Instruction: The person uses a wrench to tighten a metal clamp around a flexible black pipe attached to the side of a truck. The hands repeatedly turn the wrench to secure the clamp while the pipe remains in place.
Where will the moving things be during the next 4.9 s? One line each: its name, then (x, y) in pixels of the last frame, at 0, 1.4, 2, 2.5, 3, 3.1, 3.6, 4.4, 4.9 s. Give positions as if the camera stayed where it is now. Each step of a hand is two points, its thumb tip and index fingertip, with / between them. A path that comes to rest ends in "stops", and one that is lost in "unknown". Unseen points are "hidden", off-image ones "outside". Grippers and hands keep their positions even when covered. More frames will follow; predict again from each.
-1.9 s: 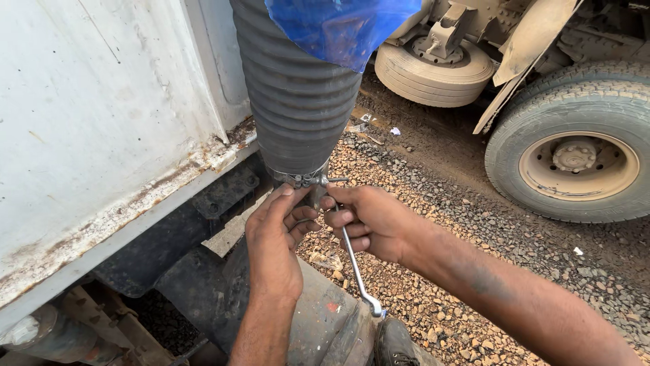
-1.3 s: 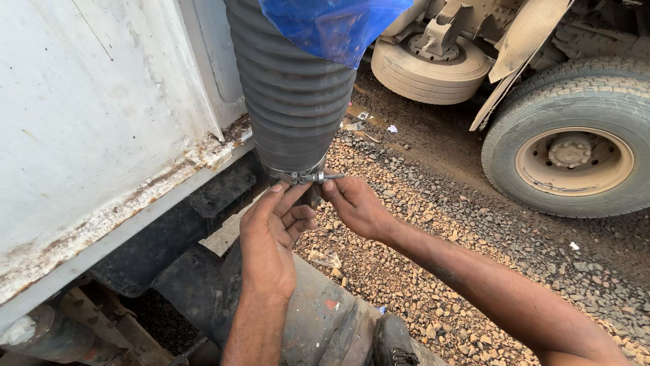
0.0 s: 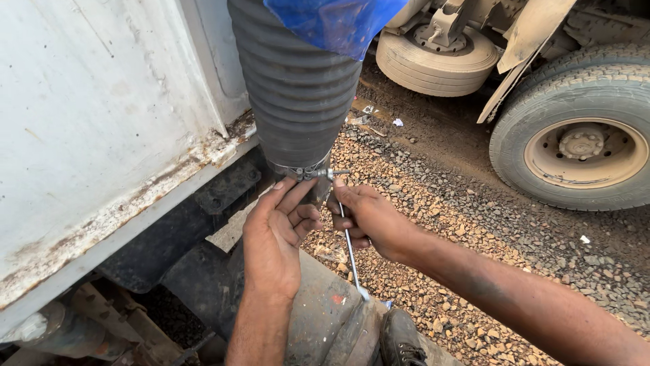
silver offset ring wrench: (348, 242) (348, 232) (329, 192) (351, 241) (326, 187) (325, 187) (349, 242) (337, 209) (346, 231)
right hand: (338, 182)/(338, 213) (343, 181)/(342, 217) (325, 181)/(329, 201) (345, 182)/(342, 214) (325, 181)/(334, 198) (323, 179)/(330, 198) (346, 181)/(342, 214) (325, 178)/(327, 208) (337, 182)/(337, 216)

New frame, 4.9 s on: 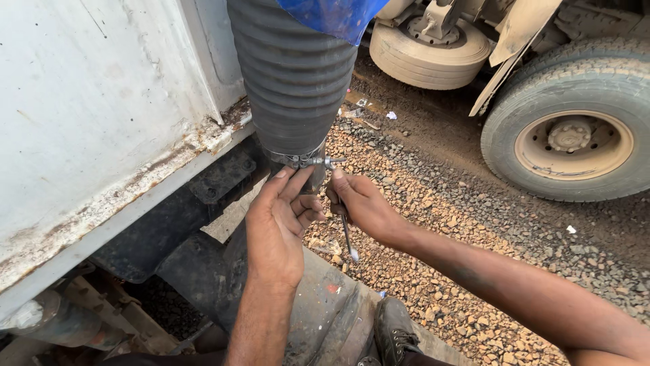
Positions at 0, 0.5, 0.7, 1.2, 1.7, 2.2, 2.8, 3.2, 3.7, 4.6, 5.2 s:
silver offset ring wrench: (343, 216) (329, 187) (328, 187) (345, 222) (326, 182) (347, 226) (323, 177) (336, 230) (329, 188) (342, 227) (323, 175)
right hand: (334, 168)/(335, 202) (325, 167)/(326, 188) (321, 167)/(324, 190) (338, 173)/(336, 206) (323, 169)/(324, 186) (336, 175)/(338, 202) (325, 168)/(323, 185) (331, 172)/(332, 198) (324, 167)/(333, 192) (335, 165)/(336, 202) (323, 169)/(332, 187)

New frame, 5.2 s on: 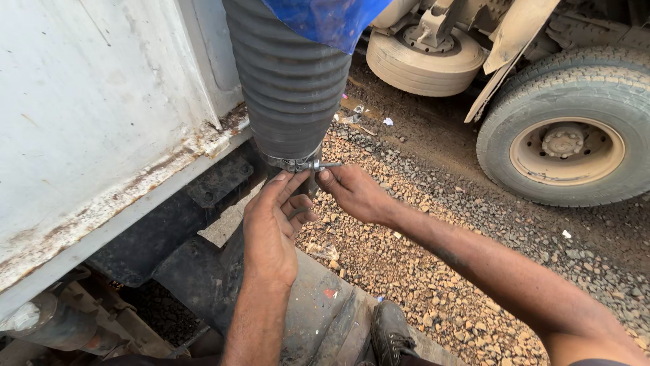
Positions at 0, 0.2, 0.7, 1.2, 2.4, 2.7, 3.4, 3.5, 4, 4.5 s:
silver offset ring wrench: (318, 178) (316, 172) (331, 223) (334, 206) (332, 221) (328, 216) (336, 224) (336, 225) stops
right hand: (317, 172)/(327, 190) (316, 171)/(316, 175) (323, 168)/(326, 204) (323, 172)/(329, 203) (325, 173)/(323, 205) (322, 172)/(318, 209) (325, 176)/(327, 202) (325, 176)/(325, 203) (322, 180)/(318, 203) (317, 185)/(313, 216)

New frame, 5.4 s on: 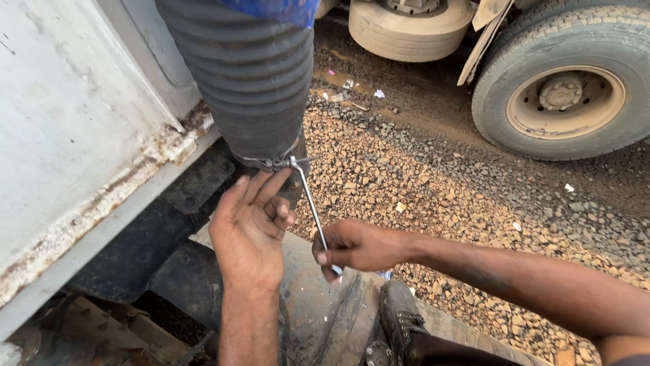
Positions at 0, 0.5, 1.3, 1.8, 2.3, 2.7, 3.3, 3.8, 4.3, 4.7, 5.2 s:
silver offset ring wrench: (314, 213) (315, 210) (305, 178) (318, 210) (336, 201) (342, 207) (308, 185) (335, 221) (342, 193) (325, 225) (334, 223)
right hand: (319, 262)/(327, 269) (319, 253)/(320, 250) (301, 173)/(306, 176) (310, 174)/(310, 194) (312, 163)/(299, 180) (309, 170)/(310, 184) (304, 177)/(307, 181) (312, 165)/(311, 187) (313, 162)/(306, 174) (307, 184)/(308, 195) (318, 167)/(310, 188)

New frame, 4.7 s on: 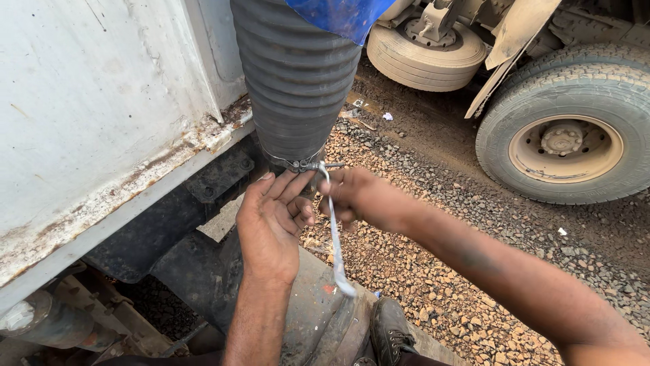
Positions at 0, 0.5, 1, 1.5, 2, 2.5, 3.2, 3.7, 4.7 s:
silver offset ring wrench: (335, 232) (344, 231) (359, 197) (324, 199) (338, 228) (358, 199) (338, 228) (345, 226) (351, 228)
right hand: (323, 190)/(322, 201) (336, 176)/(326, 195) (332, 167)/(324, 179) (321, 180)/(319, 187) (330, 181)/(326, 200) (333, 165)/(324, 177) (327, 178)/(321, 194) (327, 179)/(324, 197) (338, 176)/(333, 198)

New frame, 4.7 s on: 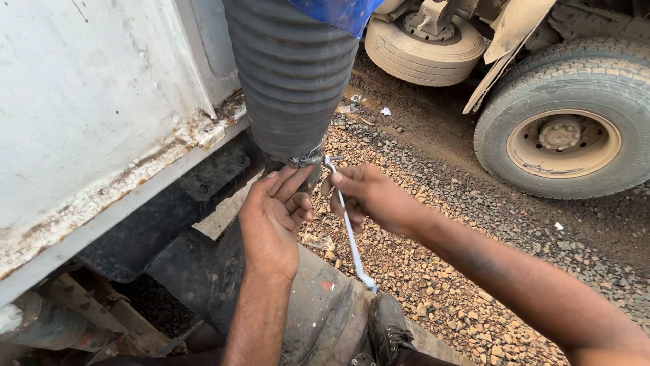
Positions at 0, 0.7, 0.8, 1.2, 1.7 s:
silver offset ring wrench: (348, 227) (359, 211) (361, 215) (338, 219) (327, 182)
right hand: (335, 174)/(330, 196) (333, 166)/(330, 182) (331, 171)/(329, 189) (326, 180)/(325, 200) (325, 171)/(326, 181)

